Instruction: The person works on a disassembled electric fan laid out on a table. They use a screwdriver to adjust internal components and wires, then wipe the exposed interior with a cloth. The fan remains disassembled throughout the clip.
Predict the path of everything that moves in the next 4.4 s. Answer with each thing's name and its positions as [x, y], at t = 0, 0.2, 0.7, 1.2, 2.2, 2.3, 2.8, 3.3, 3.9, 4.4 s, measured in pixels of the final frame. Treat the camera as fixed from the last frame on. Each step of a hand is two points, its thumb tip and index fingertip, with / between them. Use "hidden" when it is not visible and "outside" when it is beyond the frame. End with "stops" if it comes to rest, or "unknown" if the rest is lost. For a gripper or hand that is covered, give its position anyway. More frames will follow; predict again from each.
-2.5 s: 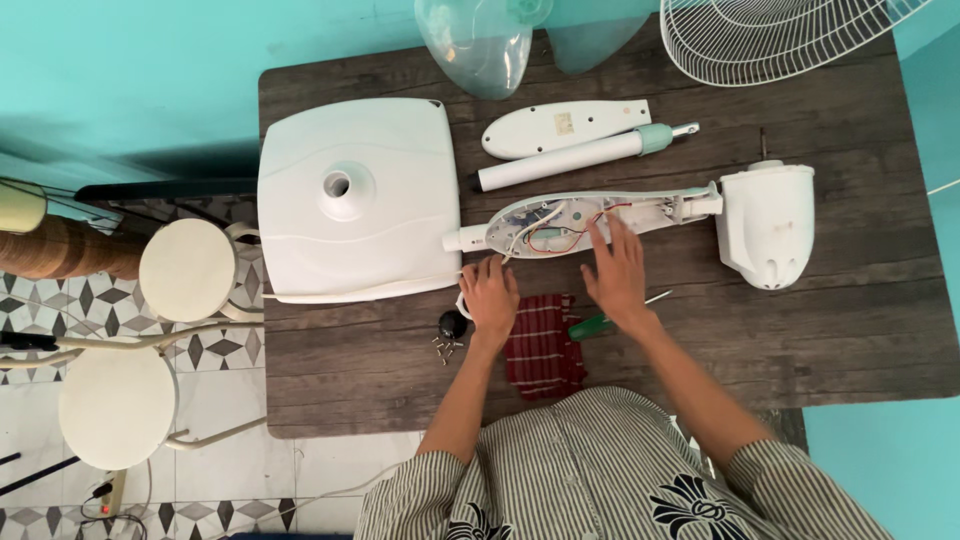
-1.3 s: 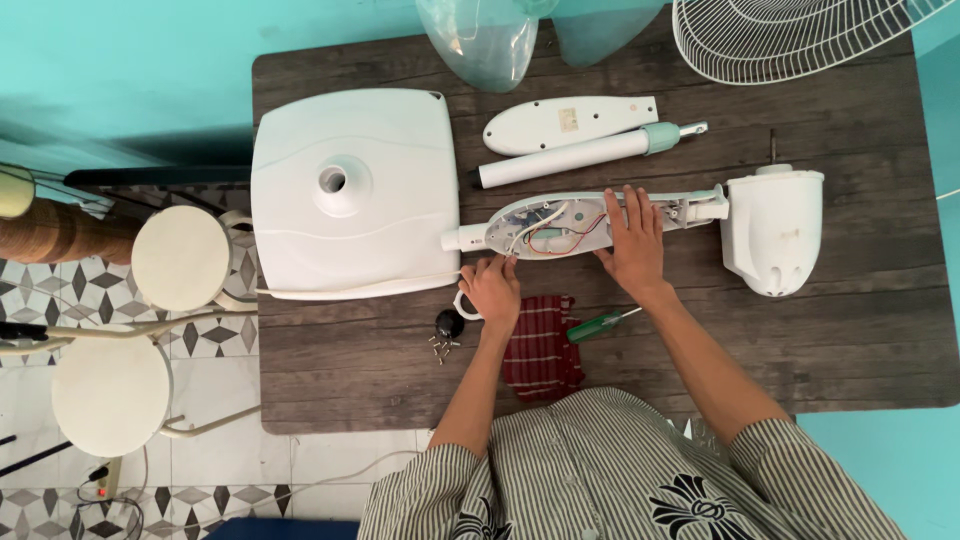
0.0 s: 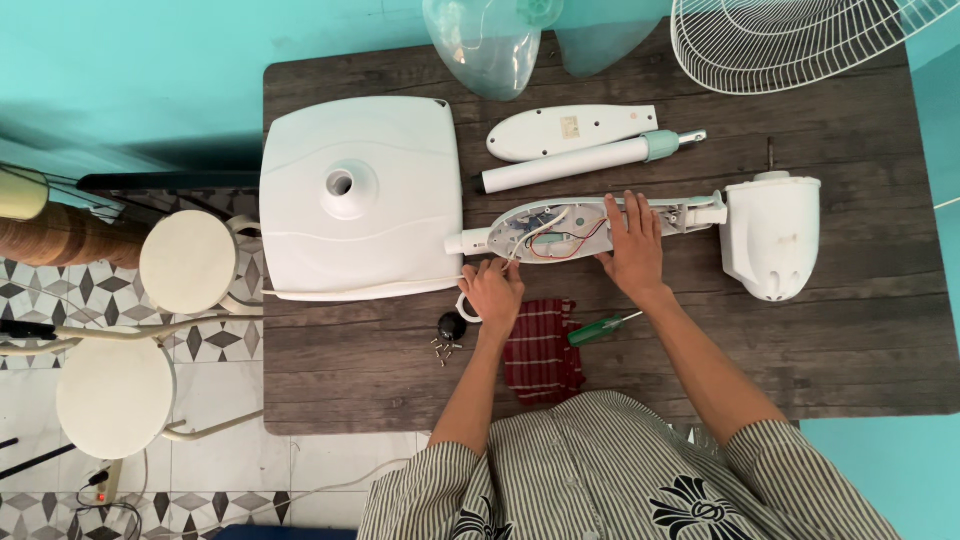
white power cord: [405, 289] [407, 288] [406, 290] [419, 302] stops
left hand: [514, 265]/[505, 264] [514, 264]/[505, 263] [510, 274]/[503, 271] [502, 301]/[495, 299] [497, 302]/[487, 295] [502, 296]/[492, 285] [526, 252]/[521, 234] stops

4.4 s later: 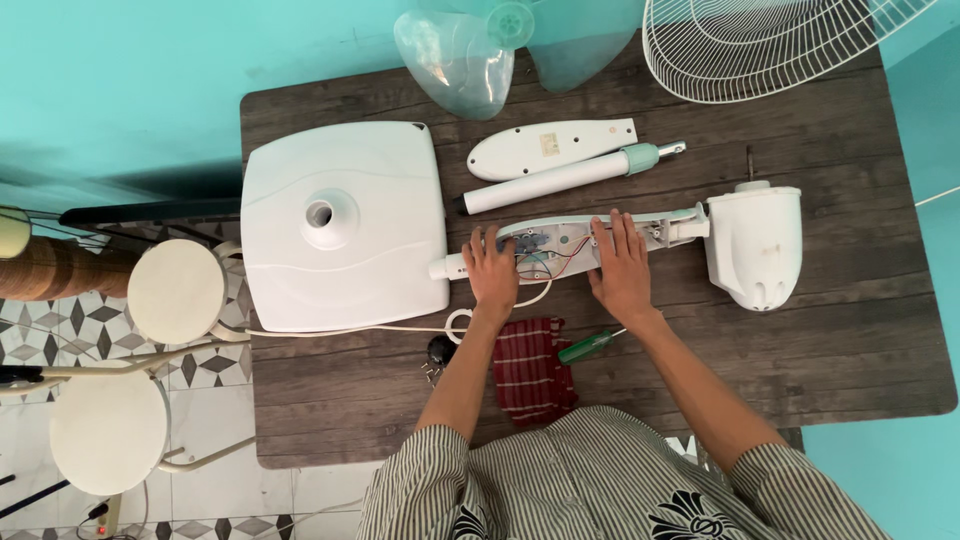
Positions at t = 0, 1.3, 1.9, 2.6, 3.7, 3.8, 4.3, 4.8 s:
switch block with colored wires: [526, 243] [530, 259] [539, 271] [546, 285] [540, 286] [541, 288] [556, 295] [559, 310]
left hand: [509, 263]/[510, 245] [511, 280]/[514, 258] [517, 293]/[521, 270] [526, 310]/[526, 289] [519, 310]/[519, 288] [521, 311]/[521, 288] [535, 314]/[534, 295] [540, 328]/[541, 308]
right hand: [595, 272]/[597, 222] [595, 275]/[595, 221] [593, 275]/[593, 229] [583, 282]/[571, 261] [586, 280]/[580, 271] [587, 282]/[584, 273] [609, 305]/[606, 293] [612, 319]/[608, 307]

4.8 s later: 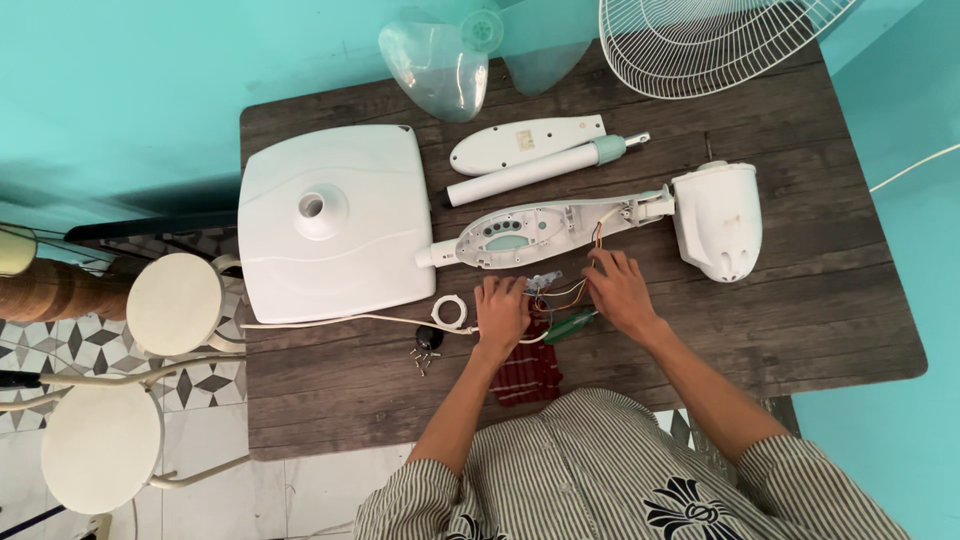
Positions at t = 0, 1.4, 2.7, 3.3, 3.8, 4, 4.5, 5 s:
red striped cloth: [526, 360] [526, 360] [518, 355] [510, 362] [497, 374] [491, 370] [523, 349] [538, 341]
left hand: [525, 299]/[524, 280] [519, 297]/[515, 273] [509, 360]/[495, 363] [496, 358]/[490, 354] [488, 365]/[481, 347] [482, 364]/[480, 341] [519, 352]/[521, 328] [539, 354]/[533, 318]
right hand: [590, 284]/[586, 272] [586, 293]/[571, 272] [544, 373]/[545, 349] [541, 381]/[539, 362] [542, 371]/[541, 358] [541, 365]/[541, 347] [519, 386]/[535, 318] [533, 365]/[544, 300]

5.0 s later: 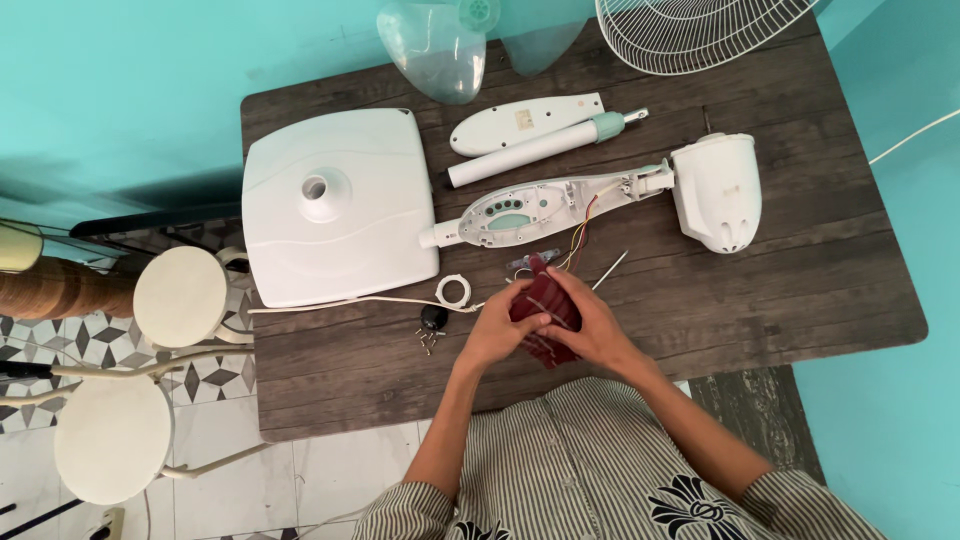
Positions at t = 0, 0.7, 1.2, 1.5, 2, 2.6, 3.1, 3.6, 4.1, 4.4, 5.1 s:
red striped cloth: [546, 309] [555, 315] [559, 288] [568, 273] [630, 209] [634, 182] [637, 183] [631, 190] [620, 205] [602, 217] [600, 216]
left hand: [548, 319]/[541, 286] [554, 303]/[541, 289] [557, 262]/[547, 269] [568, 246]/[565, 254] [531, 216]/[514, 197] [546, 216]/[517, 178] [539, 237]/[517, 174] [532, 235]/[517, 173] [533, 242]/[521, 178] stops
right hand: [542, 329]/[551, 266] [555, 317]/[559, 277] [552, 325]/[573, 256] [576, 301]/[576, 251] [625, 240]/[640, 195] [628, 214]/[643, 169] [635, 210]/[646, 167] [625, 223]/[639, 178] [617, 236]/[628, 194] [600, 251]/[606, 206] [599, 248]/[601, 206]

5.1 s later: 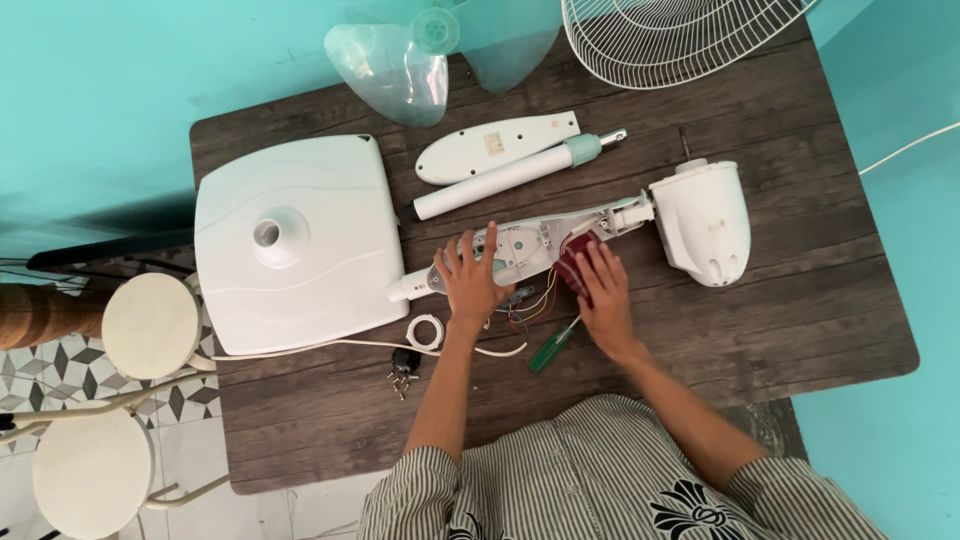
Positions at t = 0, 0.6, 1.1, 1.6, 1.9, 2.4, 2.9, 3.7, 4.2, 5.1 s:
red striped cloth: [579, 261] [567, 265] [561, 233] [556, 232] [589, 216] [552, 228] [575, 221] [570, 232] [558, 226] [575, 259]
left hand: [510, 287]/[491, 224] [511, 287]/[489, 223] [511, 289]/[487, 224] [519, 288]/[482, 224] [523, 289]/[481, 224] [511, 263]/[483, 225] stops
right hand: [580, 293]/[579, 252] [574, 299]/[568, 261] [564, 263]/[566, 221] [563, 264]/[549, 226] [594, 246]/[587, 206] [556, 256]/[547, 217] [581, 254]/[577, 211] [573, 265]/[571, 224] [560, 257]/[555, 219] [578, 292]/[570, 258]

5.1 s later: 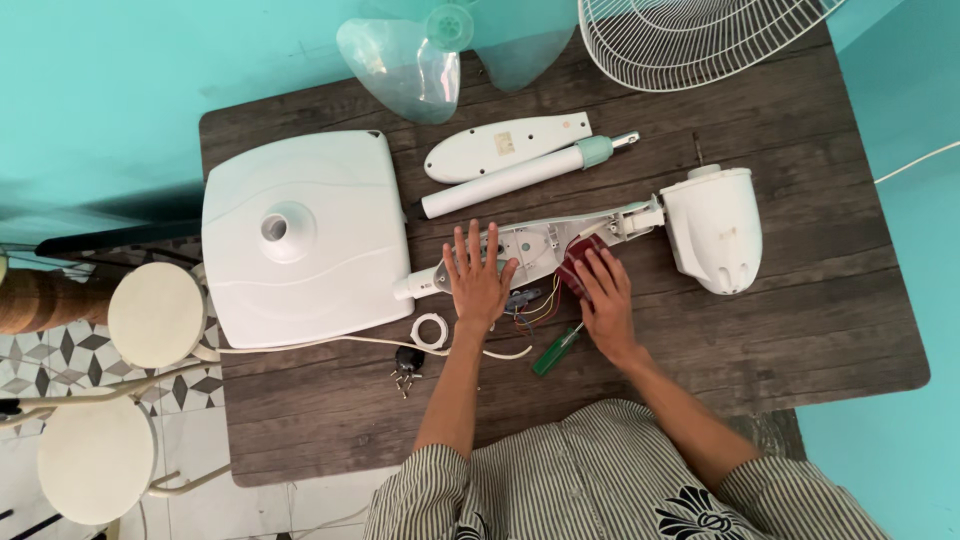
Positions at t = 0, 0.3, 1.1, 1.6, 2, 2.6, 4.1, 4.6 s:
red striped cloth: [583, 262] [568, 281] [637, 228] [612, 248] [609, 231] [583, 226] [565, 277] [584, 259]
left hand: [515, 261]/[492, 225] [513, 259]/[491, 224] [511, 259]/[488, 225] [511, 259]/[487, 225] [512, 260]/[488, 226] [528, 289]/[494, 229] stops
right hand: [585, 295]/[578, 261] [575, 314]/[562, 281] [632, 262]/[632, 220] [613, 279]/[611, 242] [607, 267]/[609, 224] [587, 255]/[580, 215] [576, 306]/[557, 278] [591, 295]/[581, 256]

